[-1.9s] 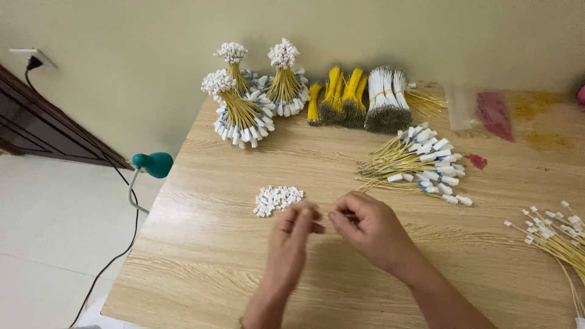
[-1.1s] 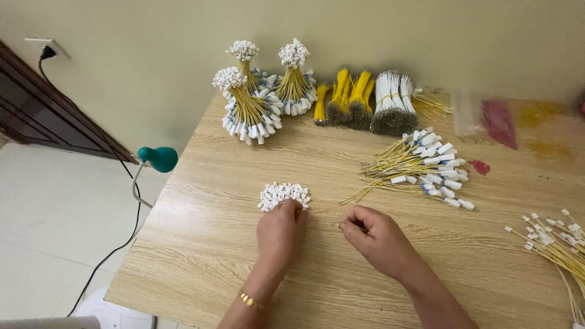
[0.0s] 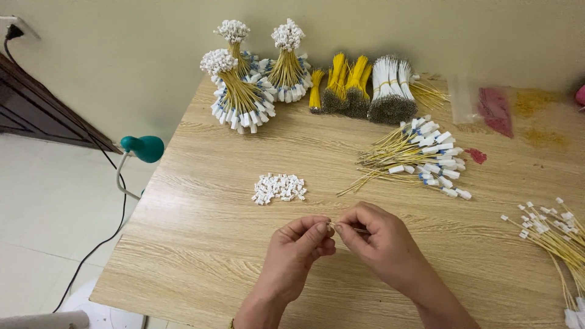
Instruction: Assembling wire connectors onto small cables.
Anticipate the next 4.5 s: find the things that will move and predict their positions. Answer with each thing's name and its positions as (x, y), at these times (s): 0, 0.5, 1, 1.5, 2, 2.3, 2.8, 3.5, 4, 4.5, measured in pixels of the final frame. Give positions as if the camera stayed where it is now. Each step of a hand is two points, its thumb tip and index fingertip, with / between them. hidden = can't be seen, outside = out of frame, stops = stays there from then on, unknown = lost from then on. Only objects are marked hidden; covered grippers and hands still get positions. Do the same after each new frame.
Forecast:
yellow cable with white plug: (353, 229) (353, 232) (355, 232) (358, 235) (354, 245) stops
yellow cable with white plug: (415, 183) (415, 183) (415, 183) (415, 183) (415, 183) (415, 183) (418, 184) (363, 233) (339, 230) (335, 230)
left hand: (321, 226)/(327, 222) (321, 225)/(329, 228) (319, 225)/(327, 221) (323, 231)/(330, 227) (321, 232)/(323, 226) (319, 234)/(317, 223) (329, 243)/(327, 227) (347, 238)/(347, 238) (331, 235)/(332, 235) (328, 234)/(334, 229)
right hand: (340, 229)/(343, 228) (340, 231)/(345, 230) (343, 231)/(345, 233) (341, 235)/(345, 237) (358, 213)/(363, 214) (443, 197)/(452, 187) (442, 197)/(448, 192) (378, 240)/(381, 222) (344, 236)/(345, 229) (342, 231)/(341, 234)

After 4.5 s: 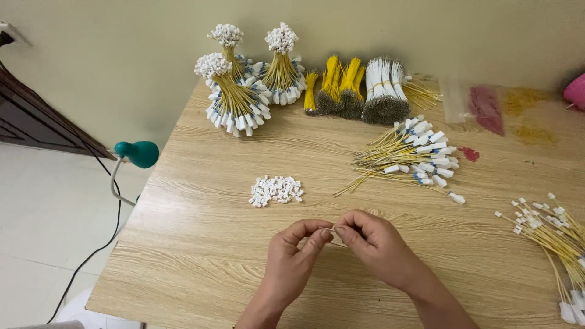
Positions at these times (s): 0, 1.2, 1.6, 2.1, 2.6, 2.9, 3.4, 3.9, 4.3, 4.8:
yellow cable with white plug: (333, 229) (332, 229) (333, 229) (343, 231) (344, 230) (344, 229) (342, 229) (341, 228) (345, 231) (348, 233)
left hand: (326, 233)/(331, 229) (320, 230)/(326, 230) (318, 229)/(326, 229) (290, 205)/(290, 201) (299, 201)/(295, 200) (294, 204)/(293, 201) (300, 204)/(295, 202) (310, 218)/(319, 214) (313, 221)/(322, 220) (314, 223)/(326, 227)

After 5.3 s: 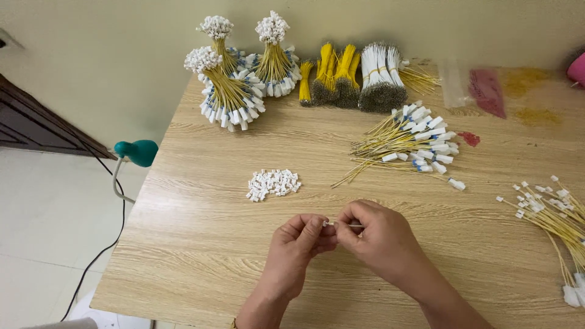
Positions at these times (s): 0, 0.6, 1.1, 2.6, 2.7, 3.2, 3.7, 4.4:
yellow cable with white plug: (425, 174) (425, 174) (425, 174) (363, 206) (355, 210) (330, 217) (329, 218) (348, 224)
small white connector housing: (324, 223) (325, 226) hidden hidden hidden hidden hidden (313, 229)
left hand: (315, 220)/(324, 223) (315, 220)/(325, 225) (317, 221)/(327, 224) (318, 223)/(322, 229) (319, 223)/(323, 226) (318, 224)/(324, 216) (316, 221)/(322, 220) (280, 202)/(279, 196)
right hand: (338, 228)/(344, 225) (337, 230)/(343, 224) (331, 226)/(340, 225) (398, 209)/(399, 183) (375, 216)/(376, 191) (339, 220)/(341, 221) (337, 221)/(338, 227) (339, 226)/(341, 230)

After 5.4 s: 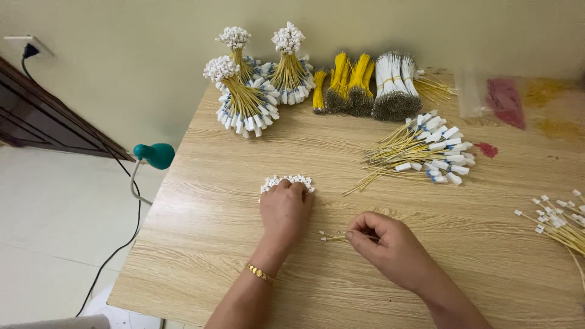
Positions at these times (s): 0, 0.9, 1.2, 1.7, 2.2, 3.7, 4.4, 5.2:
yellow cable with white plug: hidden hidden hidden hidden hidden (361, 226) (344, 228) (342, 226)
left hand: (311, 193)/(302, 193) (327, 234)/(340, 232) (329, 235)/(341, 233) (335, 239)/(345, 236) (334, 232)/(338, 228) (331, 227)/(330, 231) (336, 231)/(339, 231) (333, 224)/(340, 228)
right hand: (350, 236)/(352, 240) (350, 239)/(354, 245) (350, 240)/(352, 246) (348, 240)/(353, 247) (356, 220)/(363, 228) (375, 227)/(372, 202) (346, 234)/(348, 226) (343, 232)/(348, 226)

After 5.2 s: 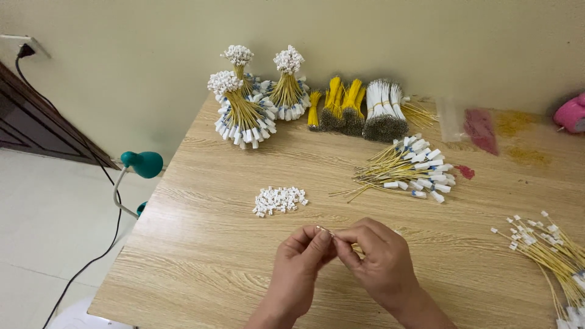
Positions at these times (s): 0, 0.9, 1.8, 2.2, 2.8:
yellow cable with white plug: (333, 236) (333, 236) (334, 236) (334, 239) (349, 244)
left hand: (323, 234)/(330, 238) (320, 236)/(325, 231) (316, 234)/(324, 233) (321, 239)/(326, 236) (312, 227)/(315, 225)
right hand: (334, 242)/(340, 236) (341, 240)/(340, 239) (339, 239)/(340, 244) stops

